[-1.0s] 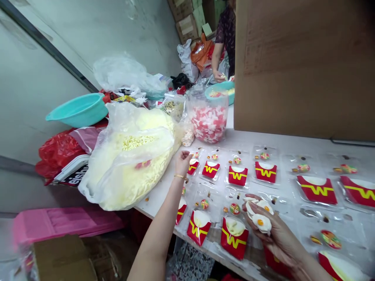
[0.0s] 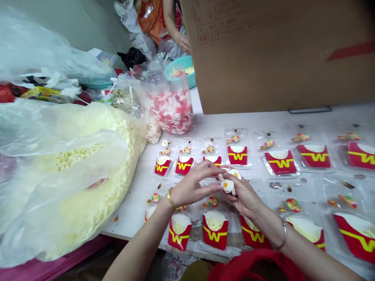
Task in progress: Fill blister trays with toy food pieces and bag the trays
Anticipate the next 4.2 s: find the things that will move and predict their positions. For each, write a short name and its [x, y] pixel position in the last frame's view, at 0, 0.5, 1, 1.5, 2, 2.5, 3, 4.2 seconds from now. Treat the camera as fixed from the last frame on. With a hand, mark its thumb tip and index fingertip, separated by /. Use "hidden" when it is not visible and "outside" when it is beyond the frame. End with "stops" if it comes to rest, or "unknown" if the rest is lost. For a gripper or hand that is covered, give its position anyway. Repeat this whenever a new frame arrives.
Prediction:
handful of toy fried eggs: [229, 182] [226, 183] [230, 177] [243, 183] [246, 195] [241, 202] [236, 214] [225, 228]
toy fried egg: hidden [213, 177] [180, 142] [185, 142] stops
left hand: [215, 181]/[220, 171] [219, 177]/[214, 175] [183, 143]/[179, 142] [194, 154]/[194, 152] [208, 192]/[209, 189] [205, 187]/[207, 188] [221, 205]/[222, 203] [152, 189]/[152, 188]
right hand: [224, 173]/[223, 171] [227, 175]/[223, 172] [224, 176]/[222, 169] [235, 181]/[233, 177] [237, 194]/[234, 184] [232, 201]/[229, 189] [226, 216]/[217, 198] [214, 229]/[212, 221]

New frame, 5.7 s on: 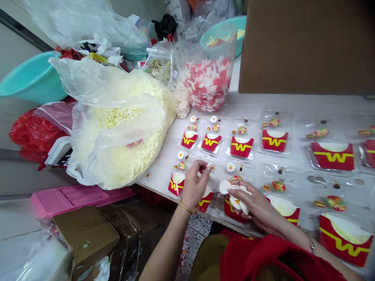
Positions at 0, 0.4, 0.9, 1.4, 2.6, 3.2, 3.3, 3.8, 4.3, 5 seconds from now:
handful of toy fried eggs: [236, 196] [247, 201] [271, 208] [334, 230] outside outside outside outside outside outside
toy fried egg: [211, 168] [202, 164] [204, 160] [204, 160] [204, 160] [204, 160] [204, 160] hidden hidden hidden
toy fried egg: hidden hidden [253, 187] [272, 166] hidden [279, 164] [279, 164] [279, 164] [279, 164] hidden
left hand: [211, 169]/[211, 168] [203, 162]/[204, 161] [255, 187]/[256, 184] [265, 174]/[278, 172] [329, 179]/[342, 185] outside outside outside outside outside
right hand: [231, 187]/[230, 186] [242, 192]/[241, 189] [265, 194]/[259, 192] [330, 207]/[320, 212] outside outside outside outside outside unknown

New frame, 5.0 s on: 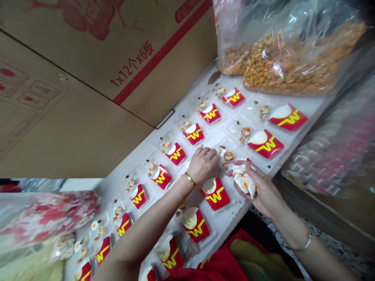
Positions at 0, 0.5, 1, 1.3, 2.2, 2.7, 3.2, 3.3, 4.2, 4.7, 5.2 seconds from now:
handful of toy fried eggs: [244, 180] [246, 181] [259, 162] [264, 155] [280, 144] [283, 140] [256, 135] [252, 135] [231, 141] [222, 146] [220, 141]
toy fried egg: hidden [239, 167] [242, 145] [232, 126] hidden hidden [230, 128] stops
toy fried egg: hidden hidden hidden hidden hidden hidden hidden hidden hidden [188, 107] [191, 99]
left hand: [219, 162]/[218, 159] [242, 170]/[241, 167] [243, 142]/[244, 137] [234, 123]/[233, 121] [250, 101]/[249, 98] [263, 99]/[257, 106] [216, 87]/[216, 87] [211, 84]/[210, 82] [233, 127]/[232, 127] [192, 106]/[190, 105] [191, 100]/[192, 99]
right hand: [246, 166]/[236, 162] [247, 163]/[240, 152] [260, 146]/[253, 148] [263, 145]/[257, 145] [283, 133]/[275, 130] [278, 130]/[277, 131] [257, 125]/[252, 125] [253, 124]/[248, 124] [239, 120]/[222, 125] [219, 136]/[213, 134] [215, 130]/[215, 135]

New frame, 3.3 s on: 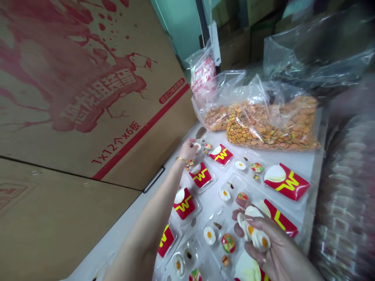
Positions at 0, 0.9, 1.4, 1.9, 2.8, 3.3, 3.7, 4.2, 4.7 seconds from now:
handful of toy fried eggs: [253, 230] [226, 245] [216, 249] [212, 241] [193, 253] [189, 250] outside outside outside
toy fried egg: hidden hidden [176, 178] [183, 159] [186, 163] stops
toy fried egg: hidden hidden hidden hidden [161, 189] [169, 188] stops
toy fried egg: hidden hidden hidden hidden hidden hidden [164, 253] [145, 221] [149, 221]
left hand: [199, 146]/[199, 144] [225, 221]/[224, 217] [179, 177]/[177, 176] [182, 160]/[183, 159] [163, 189]/[161, 187] [165, 189]/[165, 186] [156, 257]/[156, 254] [142, 222]/[141, 220] outside
right hand: [249, 216]/[245, 204] [231, 210]/[213, 208] [210, 233]/[205, 221] [203, 225]/[207, 221] [188, 236]/[187, 226] [184, 233]/[184, 223] [163, 267]/[169, 244] outside/[155, 264] outside

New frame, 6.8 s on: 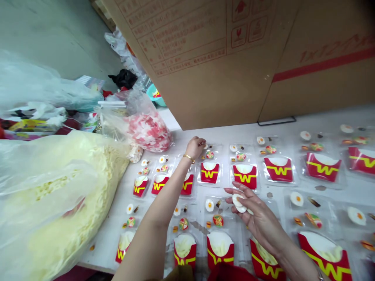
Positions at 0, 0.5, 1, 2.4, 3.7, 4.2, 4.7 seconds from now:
handful of toy fried eggs: [241, 204] [239, 197] [226, 214] [222, 190] [290, 196] hidden hidden
toy fried egg: [203, 144] [210, 148] stops
left hand: [204, 144]/[207, 143] [226, 176]/[225, 174] [177, 158]/[178, 155] [208, 154]/[210, 154] unknown
right hand: [240, 194]/[235, 183] [232, 196]/[247, 171] [227, 194]/[217, 188] [217, 176]/[217, 176] [294, 179]/[279, 171] unknown

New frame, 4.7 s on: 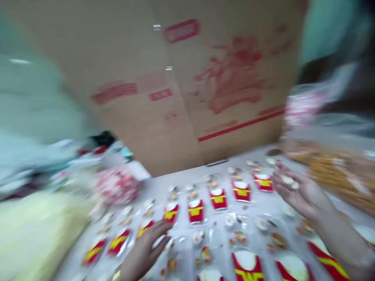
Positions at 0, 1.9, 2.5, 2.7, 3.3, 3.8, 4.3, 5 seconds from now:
handful of red-and-white toy pieces: hidden hidden [94, 171] [92, 167] [118, 253] [123, 258] [134, 253] [131, 254]
red-and-white toy piece: hidden hidden hidden hidden hidden hidden [96, 231] [111, 230]
left hand: [168, 242]/[176, 231] outside unknown

